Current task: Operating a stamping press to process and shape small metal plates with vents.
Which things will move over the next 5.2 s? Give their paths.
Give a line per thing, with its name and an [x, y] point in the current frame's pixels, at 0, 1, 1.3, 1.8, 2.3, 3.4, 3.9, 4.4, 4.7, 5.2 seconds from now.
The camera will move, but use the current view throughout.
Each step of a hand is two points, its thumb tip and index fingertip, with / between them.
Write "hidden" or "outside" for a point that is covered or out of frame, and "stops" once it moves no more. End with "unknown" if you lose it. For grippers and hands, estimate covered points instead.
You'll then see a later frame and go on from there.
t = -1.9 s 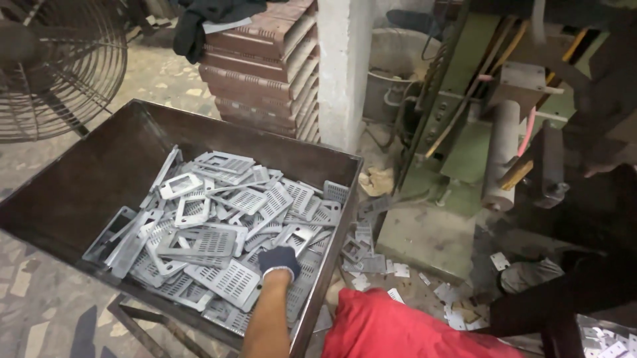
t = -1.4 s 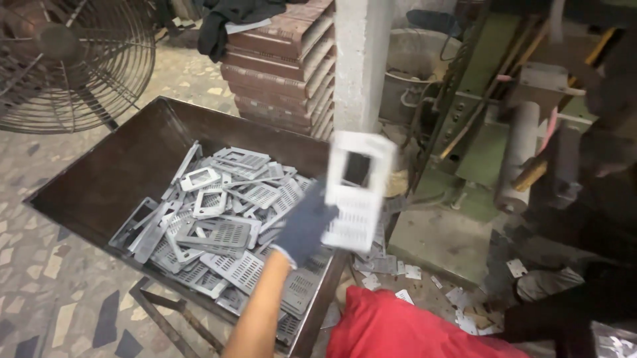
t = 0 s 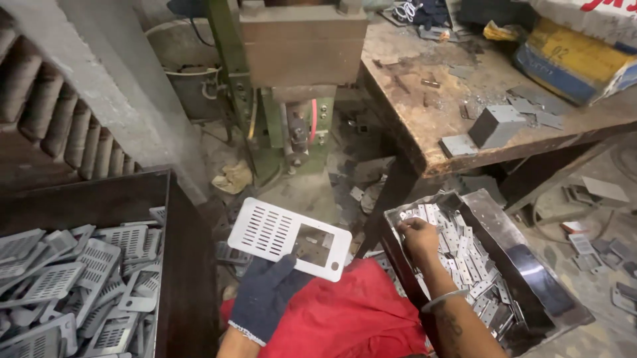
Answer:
vented metal plate with square window: [290, 239] [281, 226] [279, 227] [283, 223] [267, 206] [278, 209] [279, 209] [277, 197] [278, 186] [270, 130]
small metal hinge: [403, 226] [299, 245] [300, 242] [298, 244] [292, 223] [306, 219] [306, 219] [306, 210] [308, 201] [299, 141]
left hand: [288, 258]/[289, 237] [286, 258]/[283, 238] [287, 258]/[288, 241] [288, 254]/[289, 238] [269, 234]/[266, 210] [272, 236]/[281, 227] [273, 239]/[280, 228] [268, 224]/[277, 215] [266, 214]/[275, 207] [257, 153]/[262, 146]
right hand: [398, 224]/[399, 227] [308, 250]/[306, 239] [311, 247]/[307, 241] [306, 251]/[302, 245] [322, 227]/[314, 222] [340, 217]/[332, 210] [341, 218]/[333, 210] [346, 210]/[339, 203] [349, 202]/[342, 198] [345, 144]/[339, 144]

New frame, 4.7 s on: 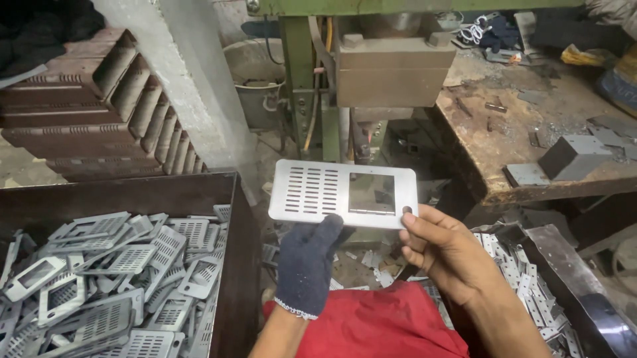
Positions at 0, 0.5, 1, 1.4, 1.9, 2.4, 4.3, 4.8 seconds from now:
vented metal plate with square window: [343, 194] [343, 141] [344, 132] [345, 135] [352, 135] [341, 133] hidden [370, 215]
small metal hinge: [371, 211] [370, 154] [368, 140] [373, 140] [380, 140] [364, 140] hidden hidden
small square metal cover plate: [527, 173] [527, 173] [527, 173] [527, 173] [527, 173] [527, 173] [436, 180] [371, 236]
left hand: [331, 218]/[339, 213] [330, 161]/[334, 155] [334, 143]/[338, 145] [312, 145]/[316, 141] [313, 143]/[317, 139] [302, 143]/[310, 143] unknown
right hand: [410, 217]/[404, 212] [411, 161]/[406, 160] [403, 143]/[400, 143] [405, 142]/[406, 147] [414, 143]/[412, 143] [409, 147]/[408, 149] [442, 205]/[486, 171] [381, 266]/[394, 210]

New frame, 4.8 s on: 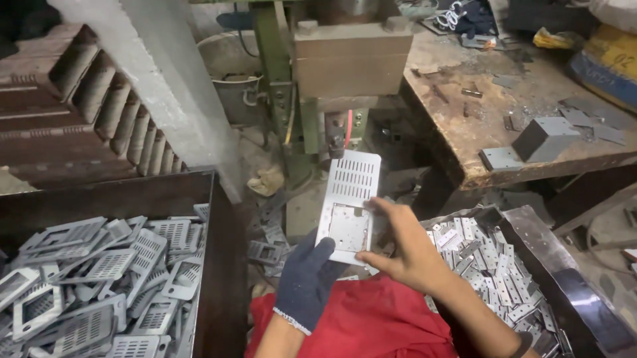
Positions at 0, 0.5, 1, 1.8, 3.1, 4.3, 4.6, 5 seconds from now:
vented metal plate with square window: [349, 207] [358, 214] [359, 216] [362, 216] [362, 216] [378, 214] stops
small square metal cover plate: [349, 228] [353, 238] [355, 235] [357, 237] [358, 238] [370, 236] stops
left hand: [325, 243]/[331, 229] [329, 246]/[336, 230] [329, 244]/[336, 231] [334, 252]/[340, 240] [335, 251]/[340, 239] [342, 244]/[350, 232] stops
right hand: [361, 257]/[372, 201] [380, 224]/[376, 214] [382, 222]/[380, 216] [384, 222]/[380, 216] [385, 222]/[381, 217] [405, 222]/[400, 217] stops

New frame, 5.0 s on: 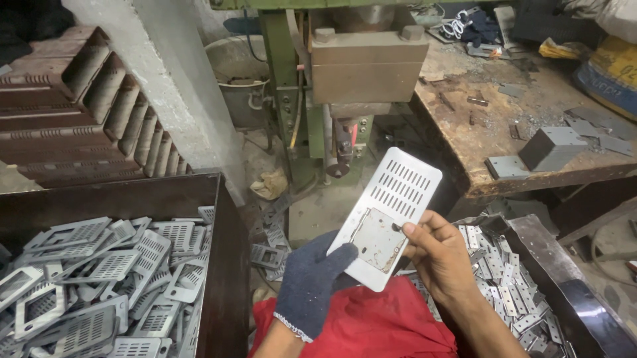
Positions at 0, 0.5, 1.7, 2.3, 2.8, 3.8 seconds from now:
vented metal plate with square window: [385, 219] [368, 154] [362, 152] [360, 145] [357, 150] [412, 193]
small square metal cover plate: [378, 240] [364, 165] [363, 152] [360, 146] [361, 149] [396, 210]
left hand: [349, 247]/[356, 235] [338, 177]/[346, 170] [333, 157]/[339, 153] [326, 164]/[325, 152] [330, 161]/[328, 149] [335, 208]/[334, 187]
right hand: [410, 226]/[407, 222] [398, 153]/[395, 149] [388, 134]/[388, 133] [387, 130]/[389, 131] [391, 129]/[395, 131] [438, 211]/[438, 188]

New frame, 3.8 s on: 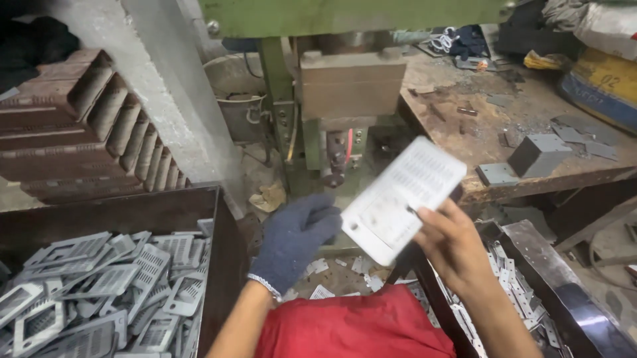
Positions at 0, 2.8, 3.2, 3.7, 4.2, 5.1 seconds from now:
vented metal plate with square window: hidden [117, 212] [304, 238] [326, 228] [328, 227] [324, 203]
small metal hinge: hidden hidden [341, 235] [338, 251] [345, 245] [346, 226]
left hand: [328, 216]/[327, 196] [100, 230]/[89, 212] [298, 259]/[298, 235] [318, 247]/[320, 228] [319, 241]/[323, 225] [312, 229]/[310, 210]
right hand: [429, 217]/[428, 195] [436, 232]/[432, 221] [350, 245]/[347, 234] [349, 262]/[349, 253] [351, 259]/[352, 243] [375, 239]/[369, 229]

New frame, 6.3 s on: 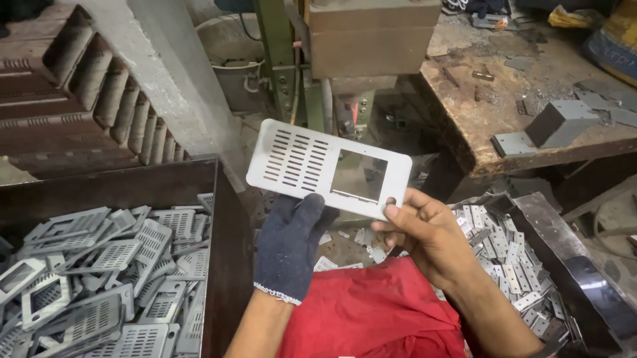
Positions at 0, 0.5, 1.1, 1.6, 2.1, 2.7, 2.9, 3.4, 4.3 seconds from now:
vented metal plate with square window: [329, 169] [324, 144] [334, 106] [333, 109] [333, 119] [334, 119] [335, 119] [338, 111] [354, 125]
small metal hinge: [354, 196] [347, 169] [353, 117] [354, 121] hidden hidden hidden hidden hidden
left hand: [314, 200]/[313, 182] [307, 168]/[308, 154] [318, 114]/[324, 111] [318, 118]/[323, 112] [299, 122]/[307, 128] [293, 115]/[298, 118] [289, 113]/[298, 113] [292, 107]/[301, 108] [310, 106]/[323, 118]
right hand: [391, 210]/[382, 198] [384, 179]/[381, 176] [390, 123]/[392, 123] [389, 127]/[391, 129] [392, 129]/[394, 134] [394, 129]/[393, 133] [394, 130]/[392, 133] [391, 129]/[391, 130] [401, 146]/[402, 150]

